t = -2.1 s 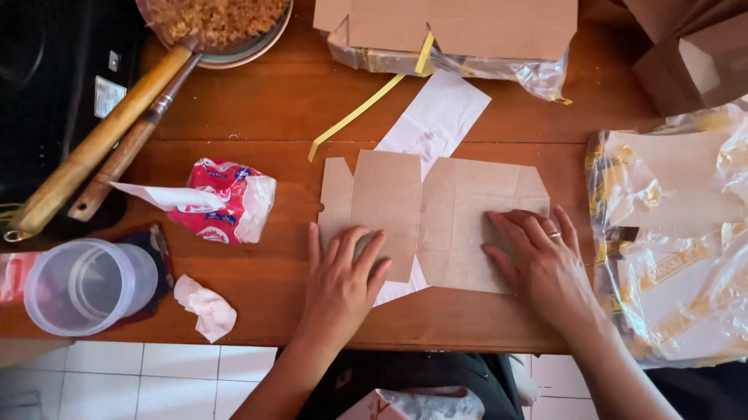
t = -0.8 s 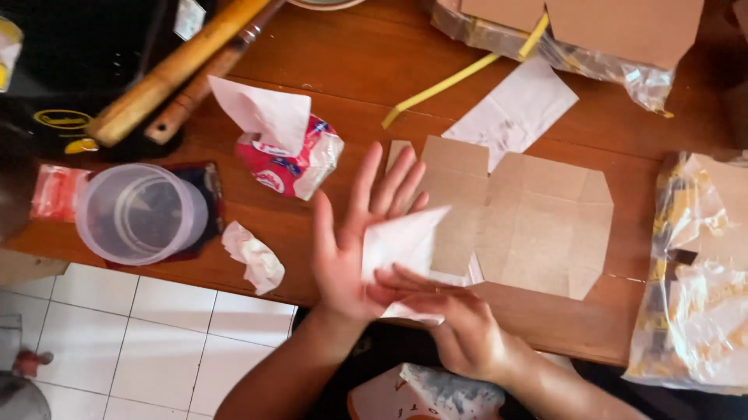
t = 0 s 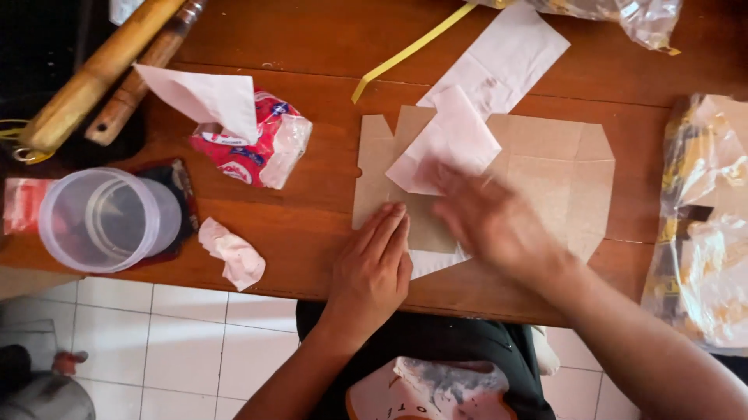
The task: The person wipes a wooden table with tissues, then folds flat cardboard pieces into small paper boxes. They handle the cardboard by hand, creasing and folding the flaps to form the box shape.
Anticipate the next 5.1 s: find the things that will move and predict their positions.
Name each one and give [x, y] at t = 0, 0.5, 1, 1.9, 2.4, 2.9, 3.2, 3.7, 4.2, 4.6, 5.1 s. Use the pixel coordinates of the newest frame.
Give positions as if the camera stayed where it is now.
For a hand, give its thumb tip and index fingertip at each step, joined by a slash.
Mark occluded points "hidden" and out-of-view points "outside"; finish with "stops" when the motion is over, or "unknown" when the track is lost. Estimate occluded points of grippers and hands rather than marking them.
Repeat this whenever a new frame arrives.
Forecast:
brown cardboard box blank: [497, 177] [481, 183] [481, 181] [483, 184] [485, 182] [483, 185] [486, 188] [495, 182] [488, 182] [481, 176] [474, 175]
white wiping tissue: [444, 146] [440, 138] [349, 150] [533, 146] [551, 204] [475, 161] [627, 134] [730, 233] [716, 240] stops
left hand: [403, 244]/[409, 217] [411, 243]/[408, 217] [414, 246]/[406, 217] [420, 238]/[391, 196] [448, 225]/[411, 194] [448, 227]/[412, 197] [452, 230]/[413, 200] [509, 254]/[497, 217] [505, 259]/[507, 236] [509, 264]/[511, 225] [509, 231]/[512, 223]
right hand: [433, 212]/[420, 171] [436, 163]/[444, 126] [369, 156]/[365, 147] [535, 179]/[529, 165] [547, 248]/[548, 239] [498, 193]/[495, 187] [636, 156]/[648, 127] outside [582, 272]/[598, 233] [567, 248]/[565, 233] [573, 246]/[566, 220]

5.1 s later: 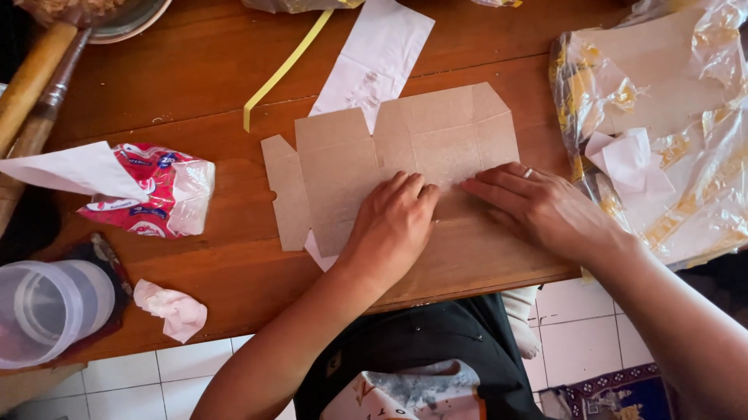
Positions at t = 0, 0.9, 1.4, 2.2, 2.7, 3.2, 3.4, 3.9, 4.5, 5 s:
left hand: [430, 211]/[430, 203] [456, 224]/[452, 184] [455, 221]/[453, 188] [436, 185]/[398, 127] [436, 181]/[399, 126] [437, 184]/[404, 133] [436, 183]/[403, 132] [436, 183]/[428, 115] [451, 170]/[479, 121] [459, 175]/[471, 150]
right hand: [484, 210]/[470, 188] [459, 173]/[464, 114] [440, 147]/[447, 103] [407, 122]/[414, 108] [402, 97]/[417, 109] [395, 118]/[408, 122] [414, 129]/[416, 103] [476, 138]/[481, 132] [497, 128]/[487, 115] [505, 133]/[492, 128]

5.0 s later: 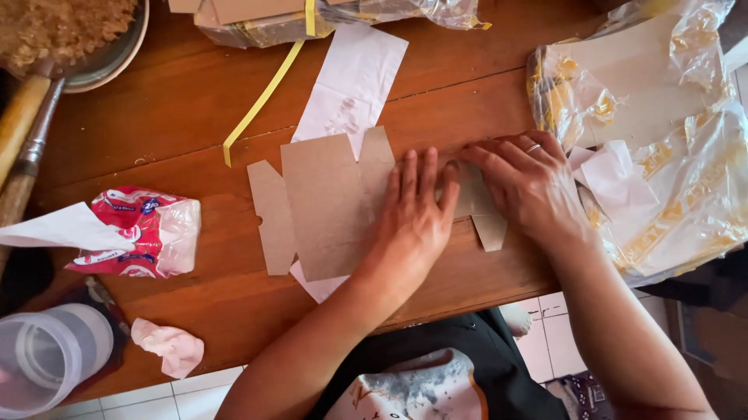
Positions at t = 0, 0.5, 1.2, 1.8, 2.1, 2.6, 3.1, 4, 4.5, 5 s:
left hand: [438, 202]/[448, 177] [435, 205]/[441, 170] [455, 207]/[442, 170] [454, 206]/[444, 170] [456, 208]/[445, 168] [465, 214]/[445, 167] [463, 218]/[442, 170] [461, 219]/[440, 168] [403, 234]/[376, 192] [409, 242]/[378, 207]
right hand: [479, 161]/[466, 155] [471, 158]/[456, 147] [476, 164]/[461, 132] [475, 173]/[473, 170] [469, 177]/[469, 161] [474, 252]/[482, 226] [483, 239]/[479, 225] [494, 208]/[513, 166] [386, 163]/[385, 118] [372, 186]/[378, 169]

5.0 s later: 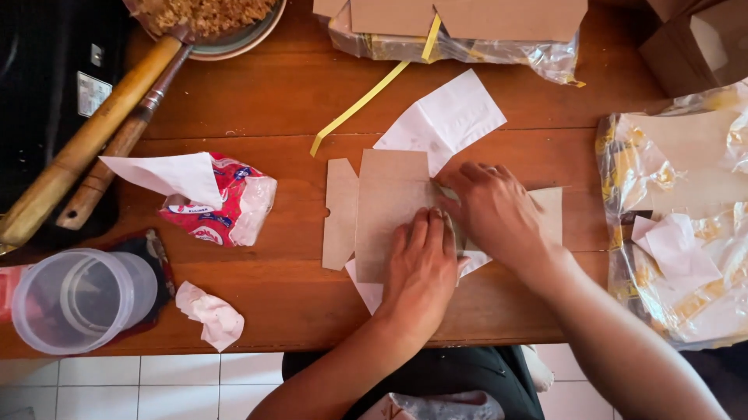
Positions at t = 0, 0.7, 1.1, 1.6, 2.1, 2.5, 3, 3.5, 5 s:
brown cardboard box blank: [432, 216] [433, 217] [430, 219] [428, 220] [429, 220] [436, 225] [433, 230] [428, 234] [446, 246]
left hand: [466, 260]/[446, 221] [412, 261]/[394, 220] [414, 261]/[393, 219] [413, 260]/[392, 219] [405, 264]/[390, 225] [398, 252]/[376, 186] [409, 254]/[368, 201] [407, 252]/[368, 210] [316, 296]/[329, 271]
right hand: [440, 201]/[448, 187] [409, 184]/[407, 147] [399, 191]/[392, 159] [400, 189]/[395, 164] [399, 215]/[378, 186] [401, 219]/[386, 185] [344, 186]/[335, 161] [344, 187]/[341, 179] [386, 271]/[372, 231]

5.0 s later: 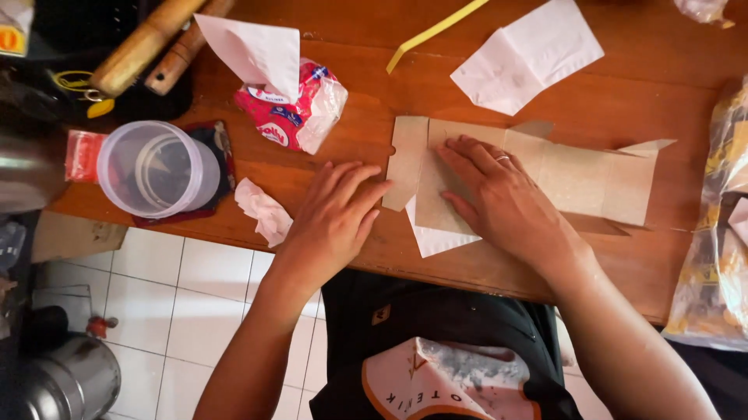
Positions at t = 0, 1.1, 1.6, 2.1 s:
brown cardboard box blank: [520, 181] [538, 166] stops
left hand: [371, 210]/[390, 185] [386, 192]/[415, 162] [405, 191]/[398, 186] [414, 182]/[386, 160]
right hand: [447, 197]/[441, 153] [434, 200]/[437, 141] [429, 210]/[437, 142] [415, 188]/[444, 122]

